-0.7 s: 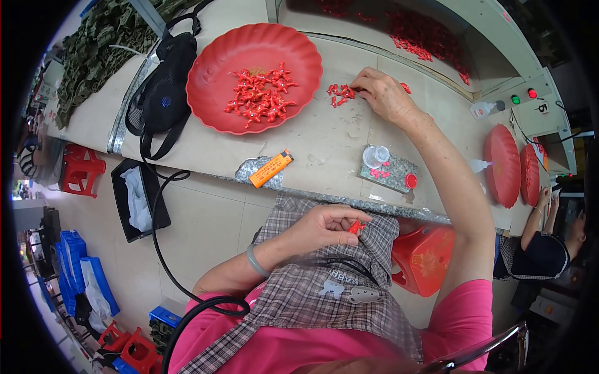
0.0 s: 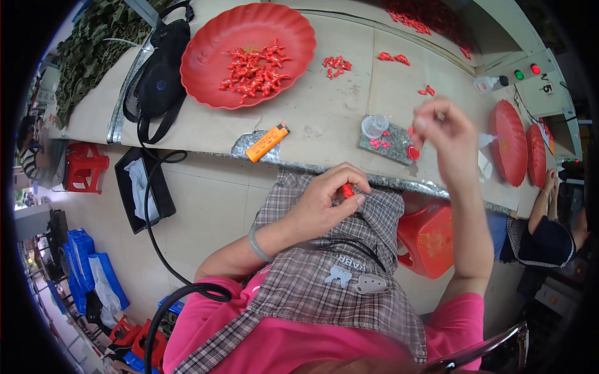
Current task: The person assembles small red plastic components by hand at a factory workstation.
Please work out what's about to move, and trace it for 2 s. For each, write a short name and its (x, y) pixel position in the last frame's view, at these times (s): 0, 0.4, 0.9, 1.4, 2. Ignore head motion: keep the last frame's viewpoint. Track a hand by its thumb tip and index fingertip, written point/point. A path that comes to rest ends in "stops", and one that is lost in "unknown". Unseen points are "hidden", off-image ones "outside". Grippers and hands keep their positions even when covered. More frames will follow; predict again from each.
red plastic figure body: (347, 191) (365, 200) (363, 201) (364, 200) (371, 198)
small red plastic limb piece: (411, 131) (386, 197) (379, 200) (379, 201) (416, 171)
left hand: (362, 200)/(366, 191) (377, 207)/(378, 192) (374, 202)/(376, 194) (374, 203)/(376, 195) (369, 199)/(381, 196)
right hand: (415, 117)/(414, 112) (394, 187)/(394, 181) (388, 199)/(388, 189) (384, 202)/(383, 198) (419, 174)/(419, 166)

